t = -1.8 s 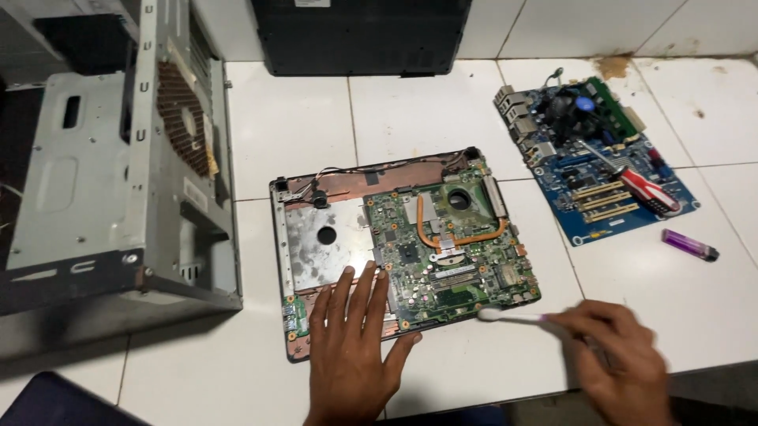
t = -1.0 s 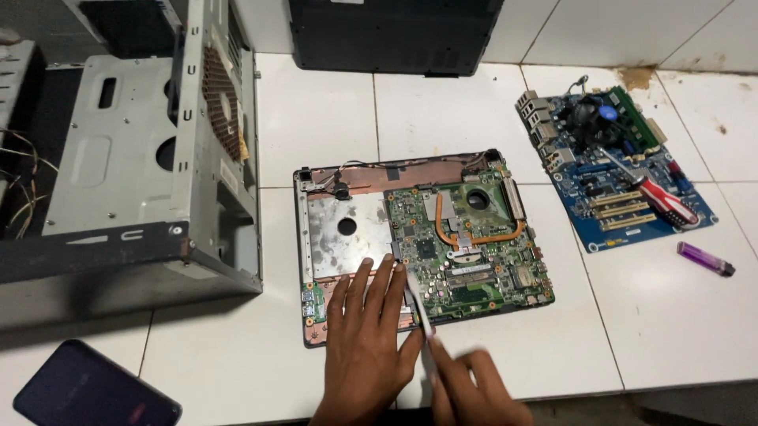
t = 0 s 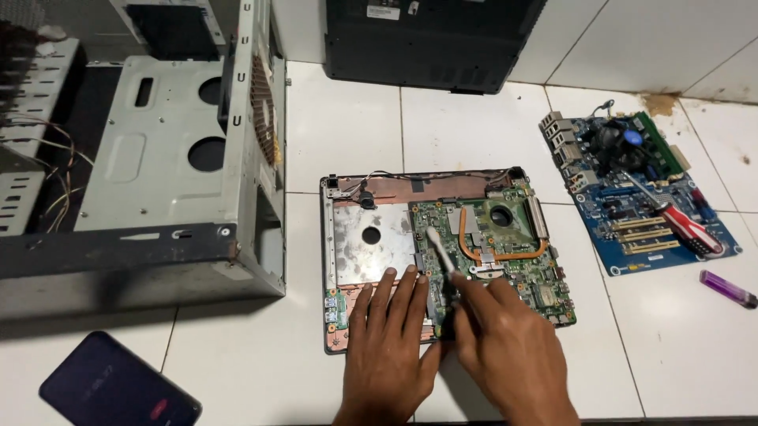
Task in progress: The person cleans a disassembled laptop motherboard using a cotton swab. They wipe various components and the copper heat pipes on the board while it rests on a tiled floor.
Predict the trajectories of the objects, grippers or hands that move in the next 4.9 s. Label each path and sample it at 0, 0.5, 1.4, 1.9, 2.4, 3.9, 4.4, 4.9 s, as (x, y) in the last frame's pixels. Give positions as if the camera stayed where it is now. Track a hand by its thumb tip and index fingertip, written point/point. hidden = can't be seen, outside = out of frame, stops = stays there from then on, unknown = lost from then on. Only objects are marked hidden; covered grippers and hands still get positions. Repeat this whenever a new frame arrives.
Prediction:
white and purple toothbrush: (449, 265) (479, 291) (507, 270) (478, 222) (466, 211) (492, 325) (567, 347) (582, 344)
left hand: (441, 339)/(425, 278) (453, 341)/(426, 282) stops
right hand: (456, 303)/(450, 271) (494, 340)/(487, 304) (519, 304)/(512, 277) (495, 250)/(487, 227) (483, 246)/(475, 224) (524, 365)/(503, 335) (607, 378)/(579, 352) (612, 377)/(597, 348)

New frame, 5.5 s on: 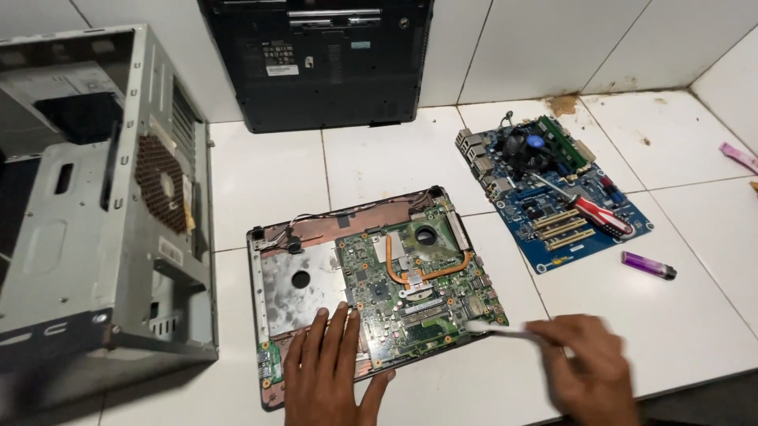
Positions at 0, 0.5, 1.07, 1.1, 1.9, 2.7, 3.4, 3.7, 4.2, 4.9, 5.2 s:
white and purple toothbrush: (519, 334) (478, 330) (527, 318) (528, 308) (526, 303) (520, 281) (522, 278) (481, 292) (469, 274) (487, 251) (485, 253)
right hand: (534, 343)/(524, 327) (517, 381)/(496, 339) (560, 360)/(537, 320) (562, 355)/(539, 313) (549, 305)/(540, 294) (533, 291)/(533, 281) (534, 289)/(532, 282) (503, 293)/(502, 286) (493, 277)/(492, 268) (512, 277)/(505, 254) (501, 276)/(500, 263)

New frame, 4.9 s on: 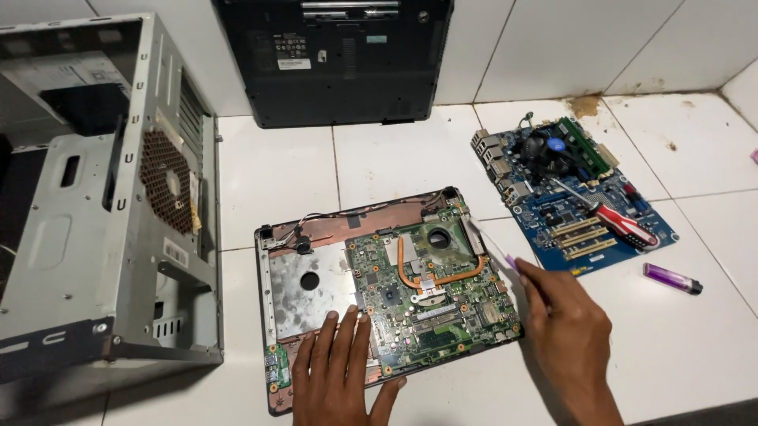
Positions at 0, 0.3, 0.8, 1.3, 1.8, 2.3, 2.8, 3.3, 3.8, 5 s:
white and purple toothbrush: (505, 257) (502, 259) (507, 272) (510, 268) (510, 231) (491, 212) (468, 251) (403, 274) (450, 348) (401, 371)
right hand: (530, 285)/(523, 261) (518, 283)/(517, 270) (522, 296)/(519, 287) (528, 291)/(524, 282) (529, 250)/(523, 237) (516, 225)/(504, 213) (473, 282)/(473, 262) (409, 319)/(408, 300) (472, 393)/(467, 382) (422, 423)/(409, 379)

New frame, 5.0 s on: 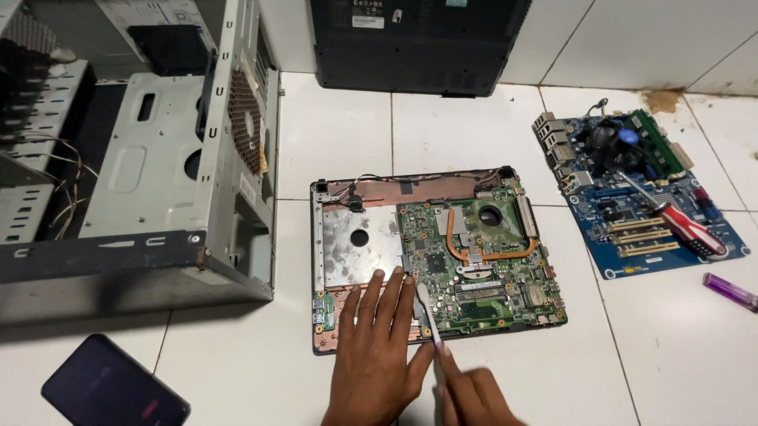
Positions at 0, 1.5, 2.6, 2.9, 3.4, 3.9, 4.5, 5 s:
white and purple toothbrush: (436, 336) (473, 340) (455, 260) (441, 237) (455, 220) (431, 230) (464, 311) (541, 311)
right hand: (450, 387)/(444, 344) (492, 358)/(479, 350) (464, 300)/(458, 261) (443, 278)/(439, 243) (455, 262)/(453, 231) (435, 273)/(431, 234) (474, 322)/(482, 377) (565, 358)/(545, 327)

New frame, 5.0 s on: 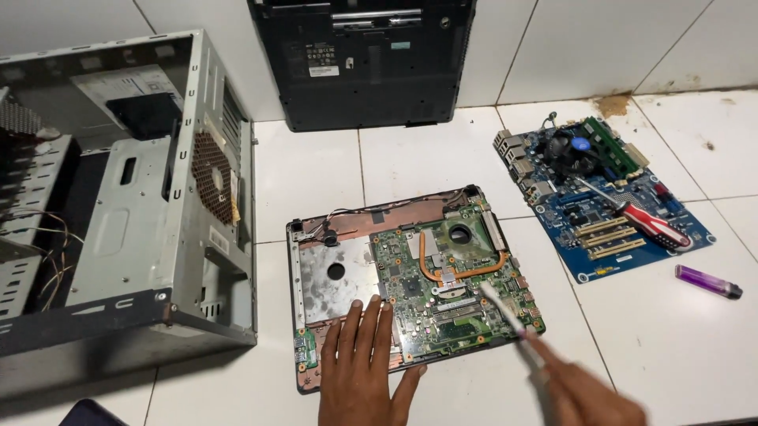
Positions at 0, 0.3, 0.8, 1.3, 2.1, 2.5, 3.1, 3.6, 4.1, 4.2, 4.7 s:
white and purple toothbrush: (515, 322) (481, 361) (465, 372) (435, 386) (324, 385) (320, 367) (405, 397) (527, 357) (542, 369) (573, 360) (568, 340)
left hand: (425, 362)/(390, 305) (426, 363)/(392, 306) (425, 362)/(391, 305) (394, 377)/(352, 321) (346, 382)/(291, 322) (342, 378)/(289, 321) (344, 380)/(286, 317) (395, 370)/(382, 322) (415, 359)/(404, 322) stops
right hand: (544, 366)/(521, 337) (514, 394)/(502, 352) (468, 425)/(476, 382) (446, 417)/(441, 357) outside/(328, 398) (342, 410)/(328, 374) outside/(414, 399) (592, 393)/(551, 361) (590, 393)/(554, 368) (609, 383)/(588, 357) (611, 370)/(587, 336)

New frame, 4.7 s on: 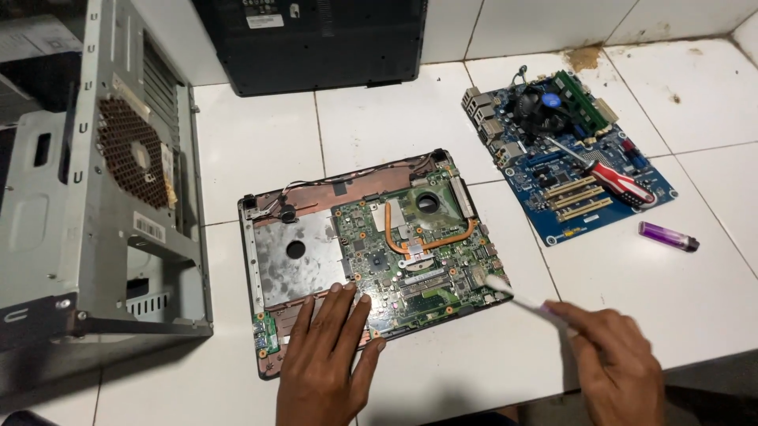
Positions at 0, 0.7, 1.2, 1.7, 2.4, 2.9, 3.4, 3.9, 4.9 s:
white and purple toothbrush: (535, 306) (521, 267) (550, 267) (541, 269) (512, 294) (475, 297) (470, 267) (455, 270) (523, 238)
right hand: (577, 333)/(554, 302) (569, 285)/(536, 266) (574, 268)/(561, 262) (564, 272)/(549, 262) (549, 304)/(522, 293) (469, 328)/(479, 305) (497, 277)/(476, 263) (486, 284)/(463, 268) (557, 245)/(538, 233)

